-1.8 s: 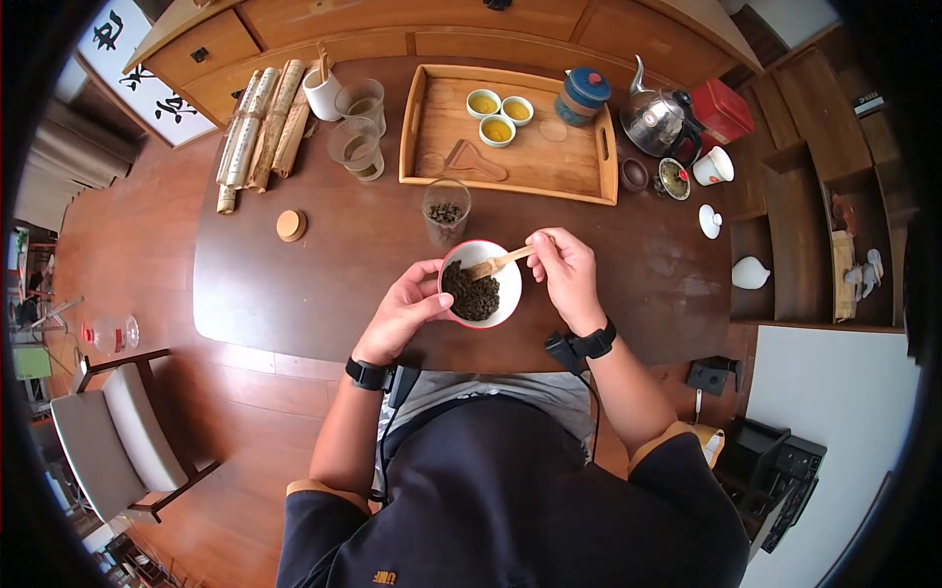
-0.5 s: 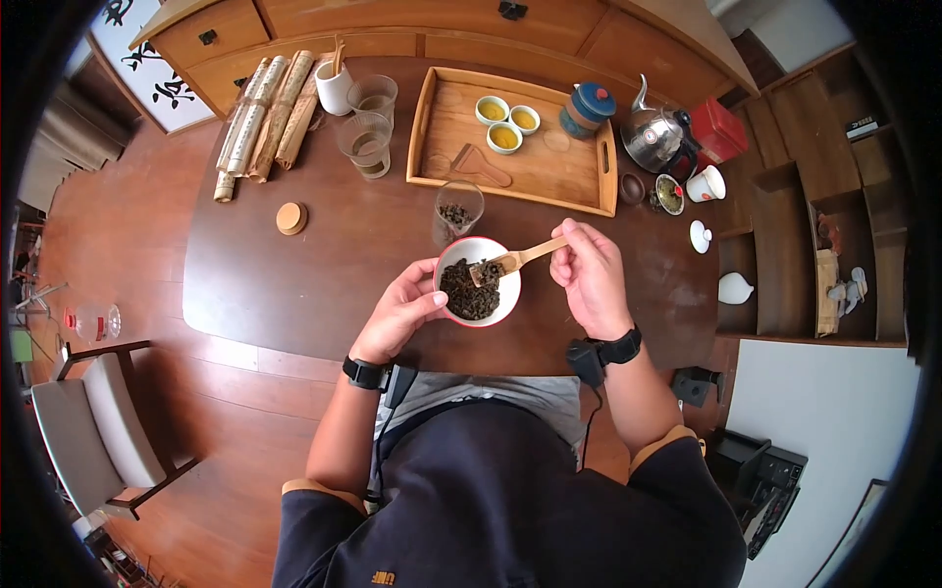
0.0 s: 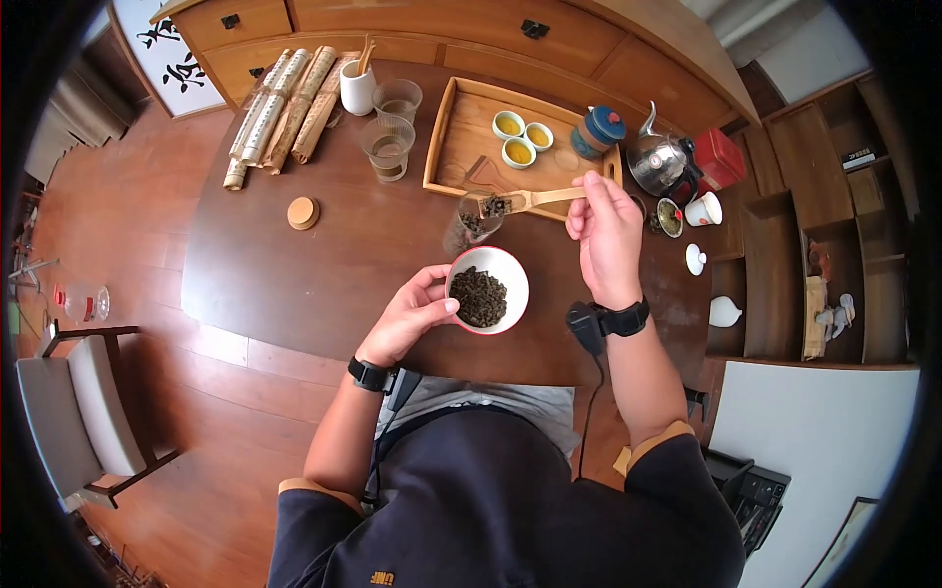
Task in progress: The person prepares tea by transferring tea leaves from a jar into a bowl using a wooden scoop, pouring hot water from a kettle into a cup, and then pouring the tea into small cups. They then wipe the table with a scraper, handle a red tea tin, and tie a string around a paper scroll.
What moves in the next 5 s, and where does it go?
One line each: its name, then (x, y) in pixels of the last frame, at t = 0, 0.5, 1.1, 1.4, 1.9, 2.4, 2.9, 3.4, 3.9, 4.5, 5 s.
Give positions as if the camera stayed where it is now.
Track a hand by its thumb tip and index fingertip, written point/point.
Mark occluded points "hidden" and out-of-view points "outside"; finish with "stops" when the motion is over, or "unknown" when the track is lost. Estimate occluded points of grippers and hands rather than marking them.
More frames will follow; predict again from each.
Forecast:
wooden tea scoop: (531, 198) (525, 211) (532, 274) (525, 288) (517, 292) (521, 287) (537, 248) (518, 205) (561, 240) (525, 281) (512, 294)
right hand: (592, 176)/(575, 184) (561, 221)/(560, 213) (546, 278)/(552, 272) (563, 270)/(551, 278) (557, 269)/(540, 280) (569, 261)/(553, 272) (592, 218)/(575, 227) (564, 195)/(555, 197) (626, 244)/(614, 240) (561, 265)/(550, 269) (551, 269)/(535, 279)

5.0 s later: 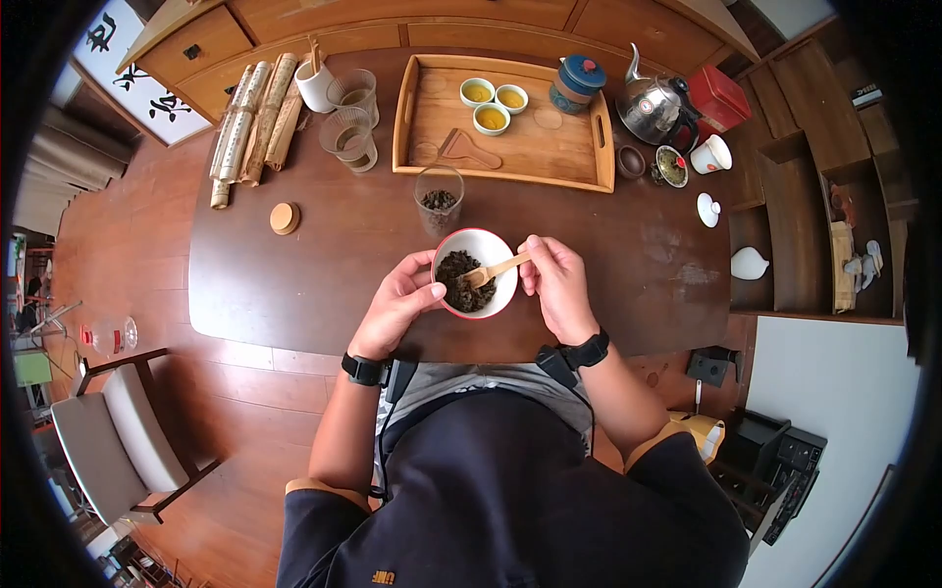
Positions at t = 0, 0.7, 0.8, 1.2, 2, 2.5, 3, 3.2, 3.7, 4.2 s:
wooden tea scoop: (495, 270) (504, 256) (508, 248) (502, 169) (515, 211) (502, 249) (492, 270) (496, 268) (500, 258) (508, 185)
right hand: (533, 238)/(519, 251) (553, 220)/(538, 233) (560, 208)/(543, 223) (560, 134)/(545, 148) (584, 198)/(572, 197) (535, 228)/(531, 230) (526, 236)/(516, 254) (531, 233)/(520, 250) (545, 222)/(532, 237) (562, 146)/(548, 160)

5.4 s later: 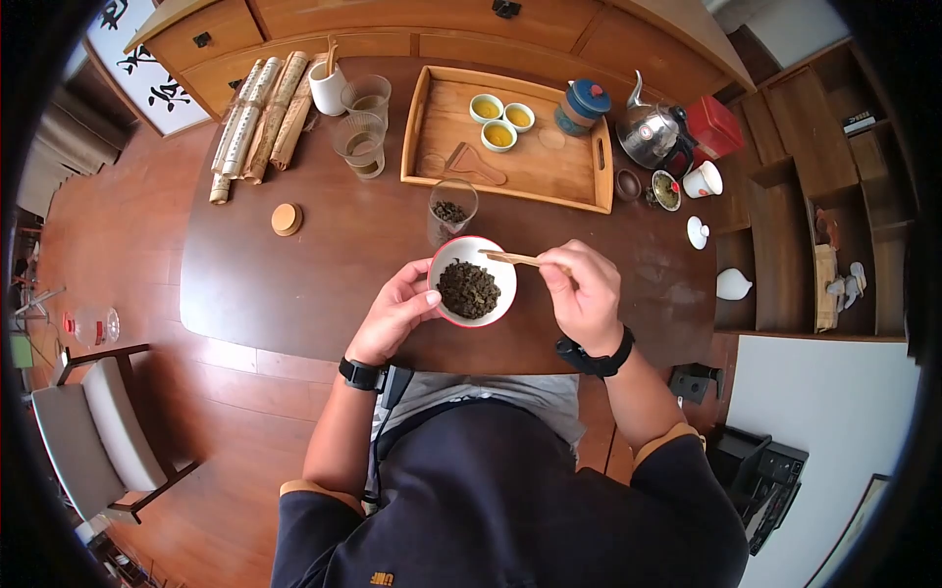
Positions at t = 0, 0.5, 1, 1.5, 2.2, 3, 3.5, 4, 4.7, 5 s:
wooden tea scoop: (518, 259) (514, 287) (502, 286) (501, 279) (521, 196) (481, 197) (520, 264) (512, 273) stops
right hand: (540, 264)/(547, 260) (550, 271)/(543, 275) (541, 259)/(525, 271) (549, 248)/(533, 261) (579, 163)/(563, 177) (504, 204)/(510, 196) (537, 265)/(544, 261) (552, 258)/(540, 263) (553, 252)/(536, 263) (556, 246)/(539, 257)

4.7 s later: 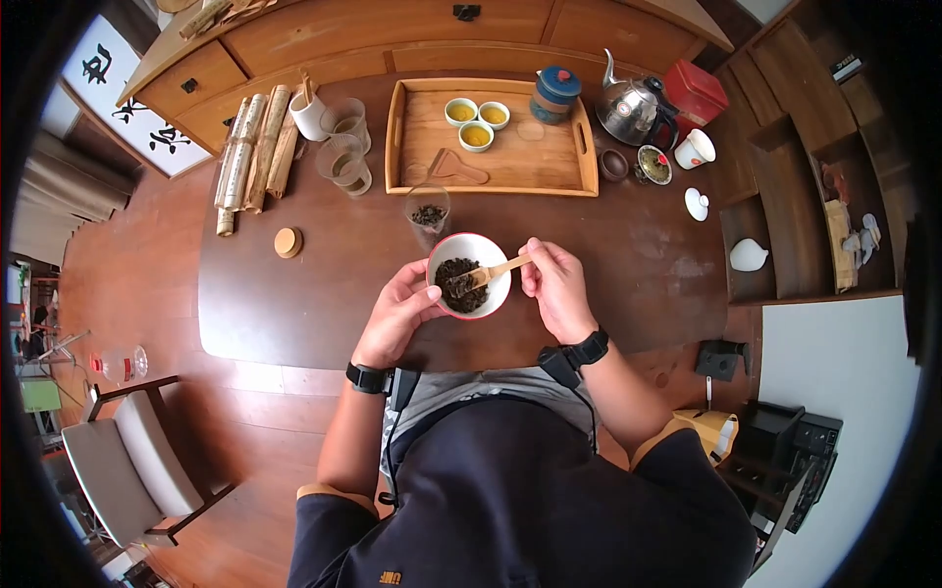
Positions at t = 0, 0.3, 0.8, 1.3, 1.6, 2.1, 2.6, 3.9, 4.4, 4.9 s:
wooden tea scoop: (493, 272) (494, 267) (497, 236) (465, 174) (438, 196) (491, 247) (498, 282) (498, 219) (445, 192) (489, 237)
right hand: (536, 240)/(521, 254) (537, 235)/(523, 248) (541, 194)/(528, 209) (510, 132)/(500, 147) (459, 187)/(463, 182) (527, 237)/(528, 235) (532, 270)/(527, 270) (551, 184)/(537, 197) (474, 182)/(476, 177) (543, 220)/(534, 223)

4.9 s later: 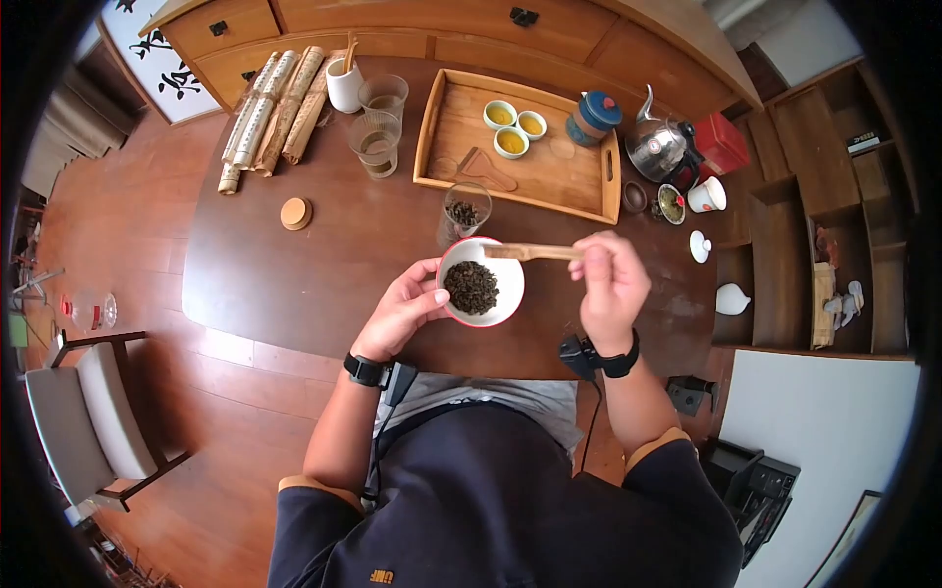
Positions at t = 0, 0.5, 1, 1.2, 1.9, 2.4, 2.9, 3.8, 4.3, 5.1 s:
wooden tea scoop: (533, 251) (509, 274) (510, 295) (512, 288) (522, 272) (521, 181) (491, 202) (516, 282) (509, 299) (520, 282)
right hand: (590, 245)/(579, 246) (547, 274)/(539, 273) (549, 274)/(534, 284) (557, 267)/(541, 277) (570, 244)/(556, 257) (578, 153)/(565, 163) (518, 200)/(522, 196) (548, 291)/(553, 285) (551, 285)/(535, 291) (570, 261)/(556, 271)

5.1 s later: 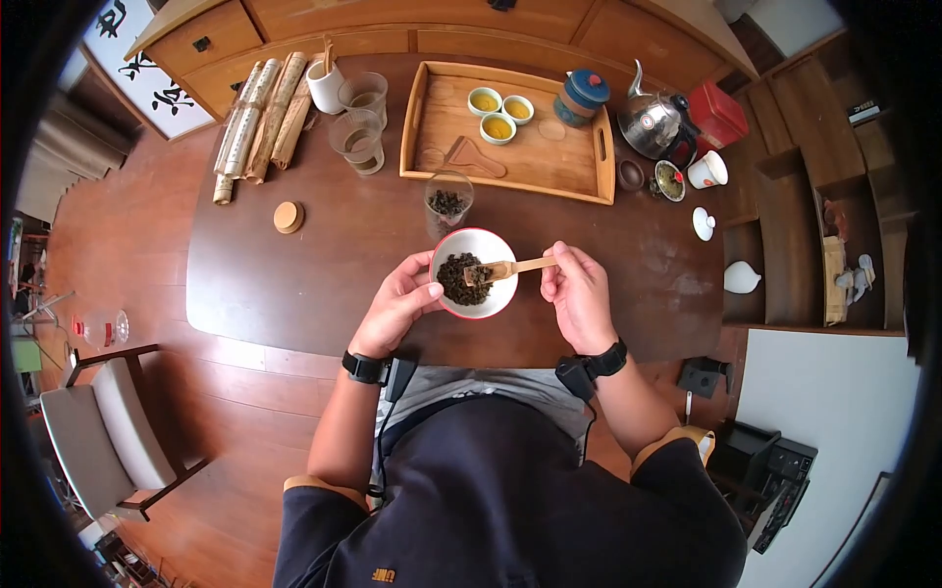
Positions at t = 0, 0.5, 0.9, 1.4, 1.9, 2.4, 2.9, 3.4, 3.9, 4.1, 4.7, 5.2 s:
wooden tea scoop: (511, 269) (518, 194) (478, 188) (516, 252) (499, 260) (497, 285) (502, 276) (514, 261) (505, 181) (484, 186) (527, 228) (507, 268)
right hand: (562, 244)/(547, 256) (577, 171)/(561, 183) (520, 184)/(520, 180) (572, 245)/(565, 243) (534, 266)/(535, 260) (542, 269)/(526, 277) (551, 257)/(534, 266) (566, 236)/(551, 247) (565, 157)/(550, 165) (527, 175)/(525, 171) (584, 237)/(580, 228) (536, 299)/(540, 285)

